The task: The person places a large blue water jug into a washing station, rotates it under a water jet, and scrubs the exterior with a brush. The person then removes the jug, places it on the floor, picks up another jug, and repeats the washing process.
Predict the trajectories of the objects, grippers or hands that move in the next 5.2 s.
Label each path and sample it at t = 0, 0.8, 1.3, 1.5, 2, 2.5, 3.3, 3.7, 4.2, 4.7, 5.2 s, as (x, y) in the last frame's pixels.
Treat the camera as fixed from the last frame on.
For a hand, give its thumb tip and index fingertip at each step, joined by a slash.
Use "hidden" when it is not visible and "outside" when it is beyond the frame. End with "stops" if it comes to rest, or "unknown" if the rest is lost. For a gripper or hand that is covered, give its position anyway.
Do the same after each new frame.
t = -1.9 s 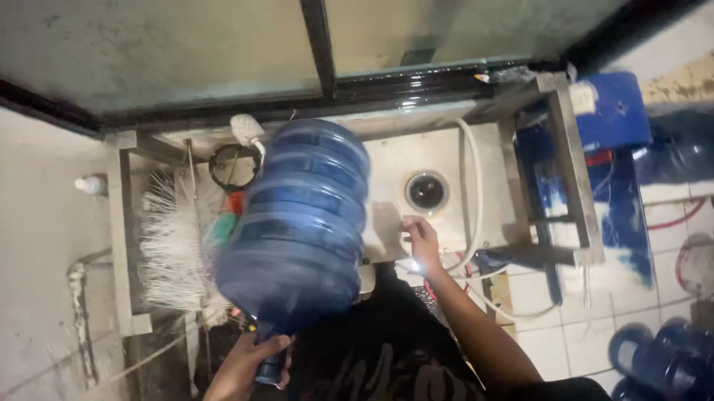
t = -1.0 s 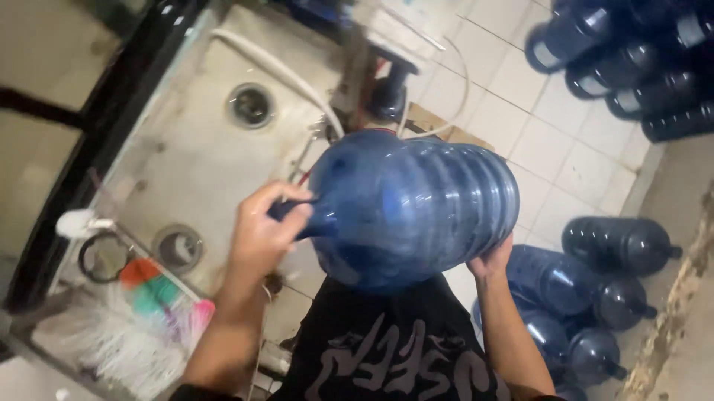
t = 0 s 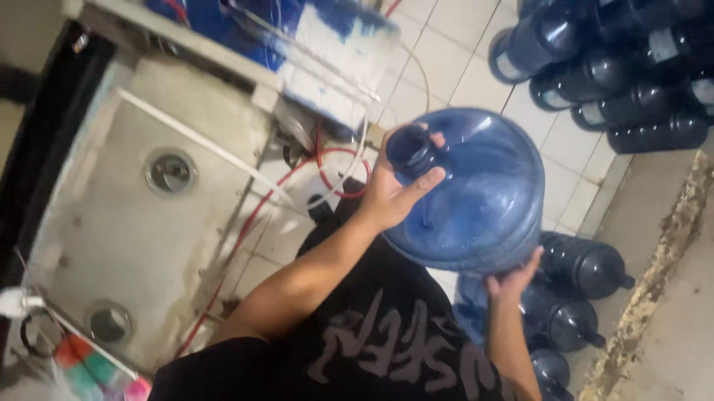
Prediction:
large blue water jug: (464, 192) (487, 144) (474, 131) (444, 114) (382, 65) (323, 25) (309, 28) (320, 34) (332, 26) (331, 9) (326, 33)
left hand: (440, 173)/(422, 128) (410, 92)/(400, 96) (392, 98)/(381, 107) (364, 77)/(349, 87) (322, 15)/(287, 15) (308, 26)/(290, 0) outside outside (352, 22)/outside (350, 20)/outside (354, 34)/outside
right hand: (543, 250)/(517, 228) (563, 165)/(558, 177) (544, 131)/(538, 139) (513, 115)/(508, 125) (441, 66)/(439, 83) (349, 66)/(369, 27) (317, 63)/(340, 16) (333, 69)/(346, 22) (373, 41)/(375, 7) (375, 52)/(381, 20) (395, 2)/outside

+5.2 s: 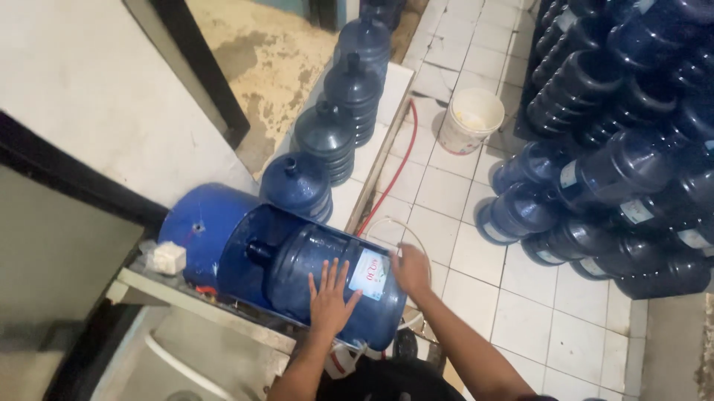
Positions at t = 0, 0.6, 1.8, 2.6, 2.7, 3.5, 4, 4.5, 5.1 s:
left hand: (358, 288)/(344, 259) (365, 291)/(347, 266) (389, 294)/(374, 266) (365, 271)/(350, 248) (369, 255)/(354, 235) (362, 263)/(349, 244) (375, 301)/(354, 275) (363, 269)/(348, 249) (378, 252)/(365, 238)
right hand: (390, 252)/(399, 244) (384, 281)/(385, 256) (414, 260)/(405, 266) (416, 262)/(409, 267) (409, 274)/(421, 268) (380, 300)/(390, 272) (412, 244)/(418, 252) (381, 287)/(384, 265) (375, 325)/(377, 295)

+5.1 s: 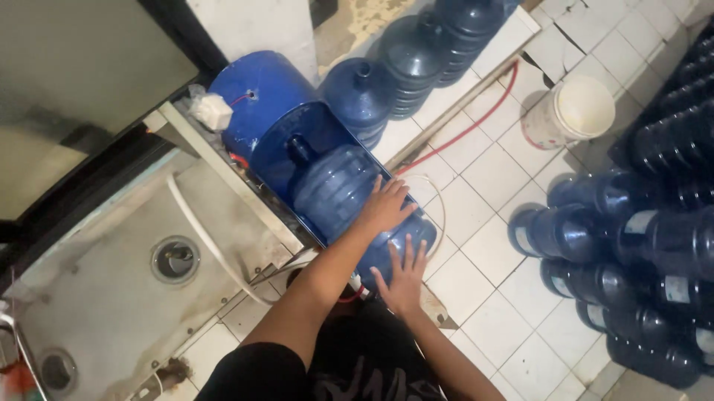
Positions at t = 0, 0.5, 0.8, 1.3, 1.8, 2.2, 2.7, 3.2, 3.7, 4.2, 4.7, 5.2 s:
large blue water jug: (360, 214) (359, 215) (362, 213) (360, 214) (359, 216) (361, 216) (358, 214) (357, 211) (365, 211) (444, 298) (613, 400) (644, 400)
left hand: (414, 207)/(406, 187) (383, 243)/(377, 207) (376, 246)/(366, 216) (368, 238)/(355, 204) (395, 239)/(378, 199) (378, 259)/(368, 217) (317, 181)/(300, 156) (240, 91)/(192, 84) (350, 153)/(322, 128) (427, 252)/(391, 227) (513, 298)/(502, 291) (510, 267)/(521, 276)
right hand: (377, 271)/(393, 246) (423, 209)/(410, 217) (415, 225)/(432, 229) (443, 220)/(423, 229) (380, 271)/(420, 259) (435, 208)/(412, 219) (369, 275)/(415, 263) (369, 274)/(415, 263) (398, 244)/(414, 243) (487, 344)/(493, 341) outside outside

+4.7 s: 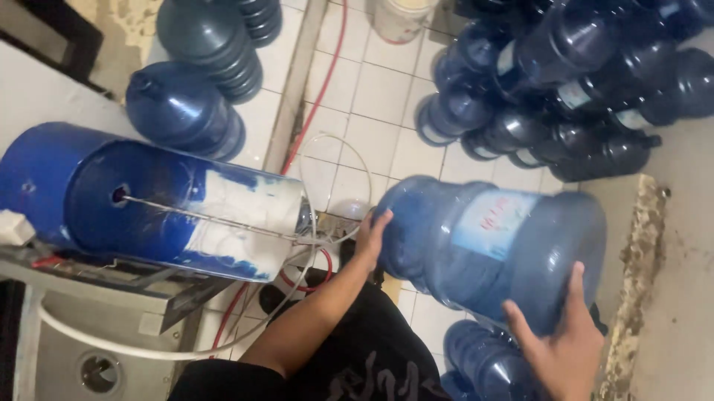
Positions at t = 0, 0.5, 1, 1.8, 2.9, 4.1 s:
large blue water jug: (491, 251) (518, 231) (461, 235) (338, 357) (294, 393) outside
left hand: (388, 212)/(387, 209) (372, 186)/(394, 185) (345, 197)/(362, 191) (248, 327)/(275, 312) outside/(204, 400) outside
right hand: (508, 304)/(580, 265) (589, 244)/(593, 211) (520, 221)/(510, 190) (395, 373)/(392, 327) outside/(275, 380) outside

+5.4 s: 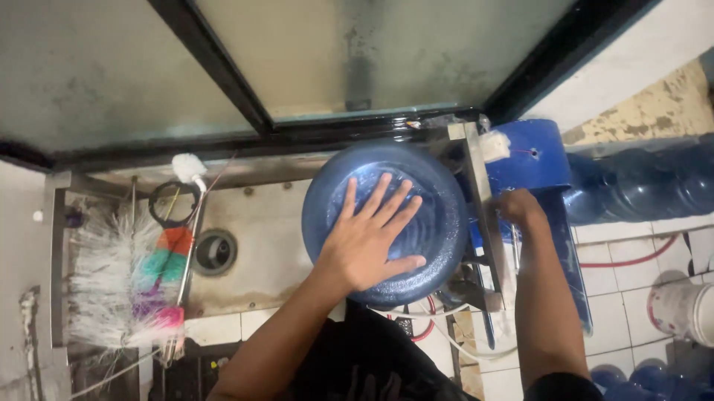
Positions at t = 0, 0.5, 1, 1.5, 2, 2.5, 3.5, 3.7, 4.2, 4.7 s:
large blue water jug: (385, 223) (381, 204) (371, 211) (366, 236) (359, 248) (344, 242) (349, 237) (357, 249) (359, 237) (363, 264)
left hand: (421, 265)/(414, 197) (414, 242)/(413, 180) (379, 253)/(402, 198) (440, 250)/(435, 194) (388, 392)/(405, 363) (417, 216)/(410, 167) (414, 206)/(405, 173) (440, 296)/(433, 278) (354, 306)/(364, 250) (449, 259)/(441, 232)
right hand: (503, 210)/(487, 201) (506, 223)/(494, 225) (439, 213)/(451, 172) (394, 320)/(407, 300) (413, 226)/(429, 181) (355, 366)/(353, 331) (355, 345)/(357, 304) (440, 299)/(438, 273) (419, 243)/(425, 205) (387, 310)/(382, 304)

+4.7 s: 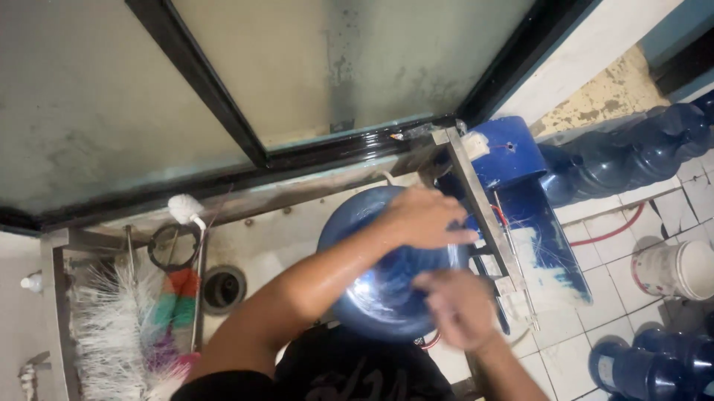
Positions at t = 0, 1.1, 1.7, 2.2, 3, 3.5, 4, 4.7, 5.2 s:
large blue water jug: (392, 263) (388, 244) (380, 235) (390, 239) (390, 228) (387, 234) (390, 264) outside outside
left hand: (472, 243)/(457, 222) (467, 223)/(451, 205) (394, 291)/(401, 239) (476, 252)/(464, 212) (405, 294)/(390, 245) (301, 250)/(294, 223) (304, 247)/(342, 226) outside outside
right hand: (432, 294)/(428, 288) (452, 291)/(449, 284) (436, 234)/(441, 193) (454, 299)/(450, 293) (491, 195)/(494, 195) (476, 201)/(473, 196) (458, 319)/(460, 280) outside outside

